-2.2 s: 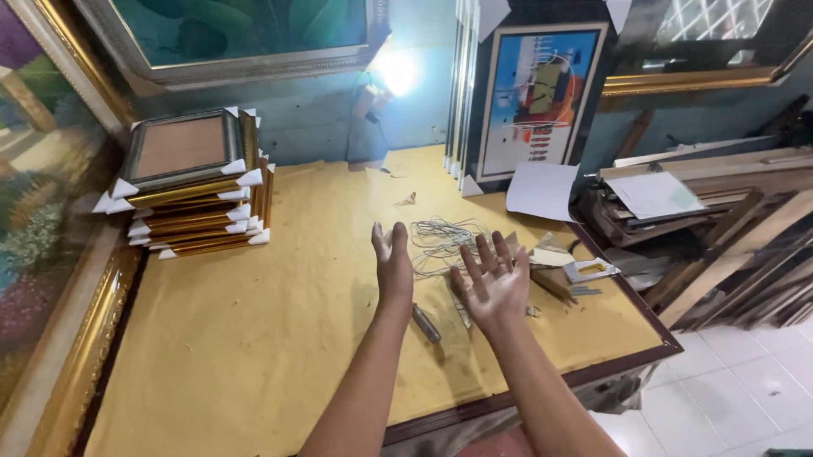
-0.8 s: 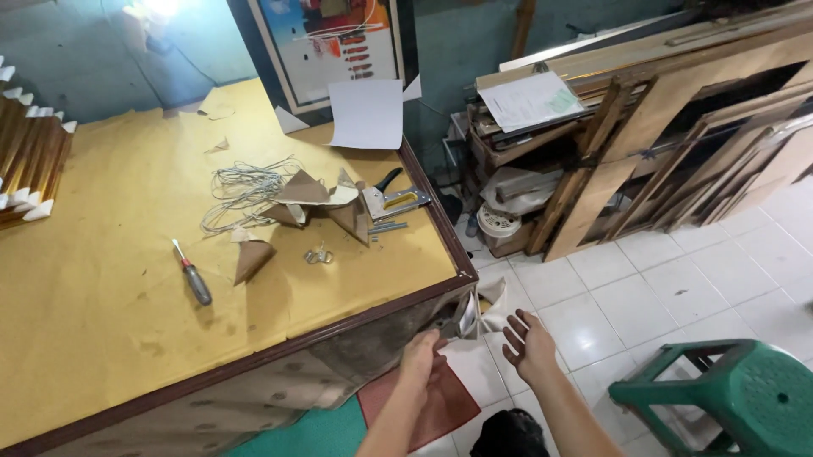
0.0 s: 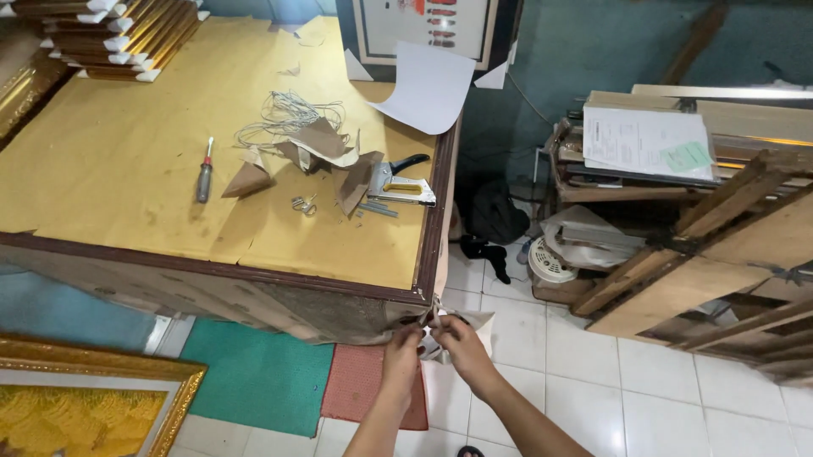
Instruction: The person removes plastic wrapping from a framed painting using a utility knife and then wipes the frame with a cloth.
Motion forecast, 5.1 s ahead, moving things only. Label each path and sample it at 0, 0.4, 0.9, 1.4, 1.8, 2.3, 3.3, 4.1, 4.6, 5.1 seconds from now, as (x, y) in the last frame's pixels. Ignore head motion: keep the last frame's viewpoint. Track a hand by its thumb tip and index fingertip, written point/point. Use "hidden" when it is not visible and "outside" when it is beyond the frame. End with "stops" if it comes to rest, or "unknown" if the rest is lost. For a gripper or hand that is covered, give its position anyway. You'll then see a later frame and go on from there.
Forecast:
cream fabric tote bag: (457, 338) (454, 357) (462, 339) (482, 372) (480, 380) (403, 385) (393, 444) (400, 421) (460, 383) (446, 363)
grey wiping cloth: hidden hidden hidden hidden hidden hidden hidden (443, 373) (490, 351) (458, 315)
left hand: (417, 332)/(422, 326) (440, 333)/(432, 323) (441, 345)/(438, 335) (450, 391)/(453, 383) (530, 456)/(525, 439) (418, 436)/(420, 452) outside (426, 442)/(426, 441) (442, 345)/(444, 333) (433, 330)/(421, 326)
right hand: (435, 331)/(428, 326) (438, 311)/(438, 306) (484, 282)/(481, 287) (551, 369)/(536, 361) (533, 414)/(529, 415) (443, 389)/(436, 390) (410, 396)/(413, 386) (477, 312)/(465, 340) (467, 318)/(464, 313) (454, 274)/(458, 269)

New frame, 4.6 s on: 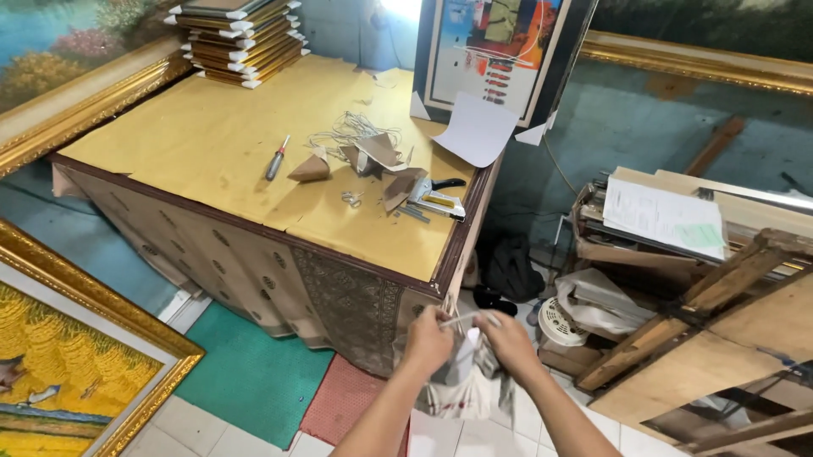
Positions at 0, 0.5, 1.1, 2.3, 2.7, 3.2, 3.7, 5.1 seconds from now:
cream fabric tote bag: (457, 374) (449, 351) (427, 373) hidden hidden hidden hidden hidden
grey wiping cloth: (490, 353) (466, 324) (396, 311) outside outside outside outside outside
gold-framed rice harvest painting: (51, 374) (51, 374) (51, 374) (51, 374) (51, 374) (51, 374) outside outside
left hand: (449, 334)/(452, 325) (443, 317)/(432, 315) (368, 292)/(375, 308) outside outside outside outside unknown
right hand: (475, 316)/(472, 316) (470, 283)/(472, 285) (404, 230)/(376, 263) outside outside outside outside outside

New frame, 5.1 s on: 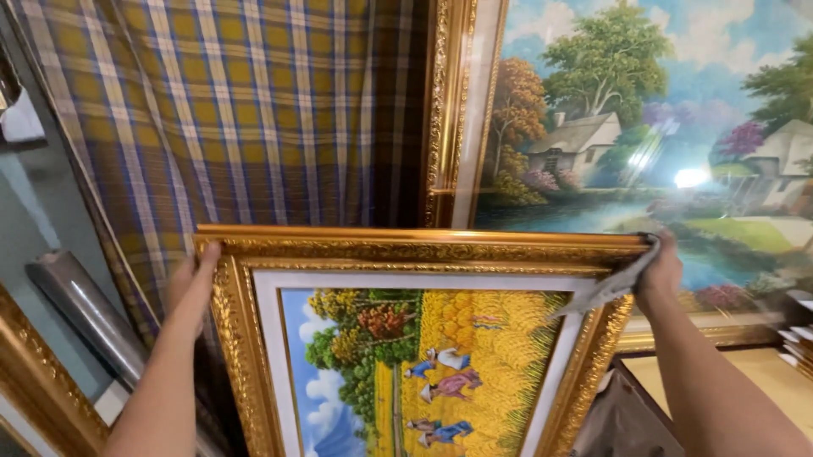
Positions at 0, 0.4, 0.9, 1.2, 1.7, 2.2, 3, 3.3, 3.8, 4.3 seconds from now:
grey wiping cloth: (620, 279) (610, 285) (601, 272) (547, 240) (582, 270) (543, 269) (481, 247) (542, 246) (350, 240) (296, 220)
gold-framed rice harvest painting: (417, 381) (407, 386) (402, 388) (365, 392) (392, 364) (375, 346) (373, 306) stops
left hand: (215, 243)/(206, 255) (192, 256)/(217, 285) (176, 268)/(186, 262) (29, 322)/(49, 329) (182, 253)/(201, 292) (178, 196)/(163, 174) (318, 201)/(312, 213) (318, 203)/(310, 205) (221, 190)/(219, 186) (143, 203)/(186, 212)
right hand: (662, 233)/(641, 244) (671, 236)/(652, 255) (657, 224)/(641, 237) (595, 197)/(581, 210) (632, 232)/(620, 250) (554, 223)/(547, 238) (469, 228)/(470, 225) (520, 224)/(521, 225) (337, 214)/(341, 213) (264, 211)/(268, 206)

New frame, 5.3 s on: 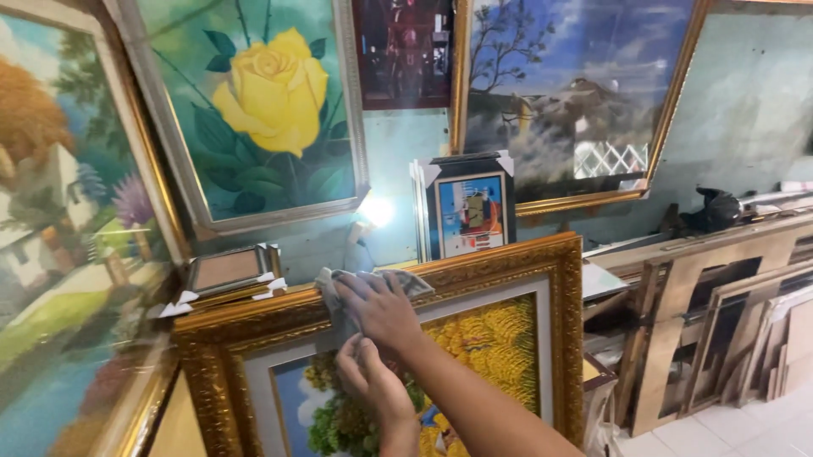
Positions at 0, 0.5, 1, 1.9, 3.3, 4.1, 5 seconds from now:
grey wiping cloth: (362, 294) (558, 279) (552, 369) (305, 339) outside outside outside
left hand: (361, 340)/(364, 337) (498, 328)/(490, 329) (501, 351)/(492, 353) outside outside outside outside
right hand: (349, 308)/(334, 281) (570, 228)/(561, 234) (568, 344)/(569, 357) (297, 329)/(282, 306) outside outside outside

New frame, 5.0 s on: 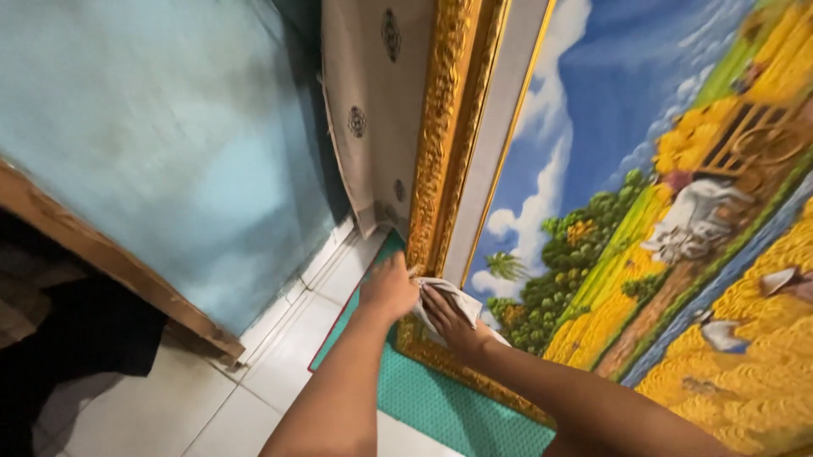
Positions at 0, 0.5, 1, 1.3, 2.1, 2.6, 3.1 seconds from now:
grey wiping cloth: (451, 307) (451, 365) (602, 439) (532, 407) outside outside outside
left hand: (415, 281)/(397, 255) (448, 370)/(439, 363) (472, 414)/(465, 406) (481, 412)/(473, 404) (576, 441)/(577, 441) outside (553, 451)/(546, 444)
right hand: (441, 332)/(423, 303) (467, 357)/(449, 339) outside/(593, 436) (548, 442)/(525, 410) outside outside/(641, 448) outside/(627, 452)

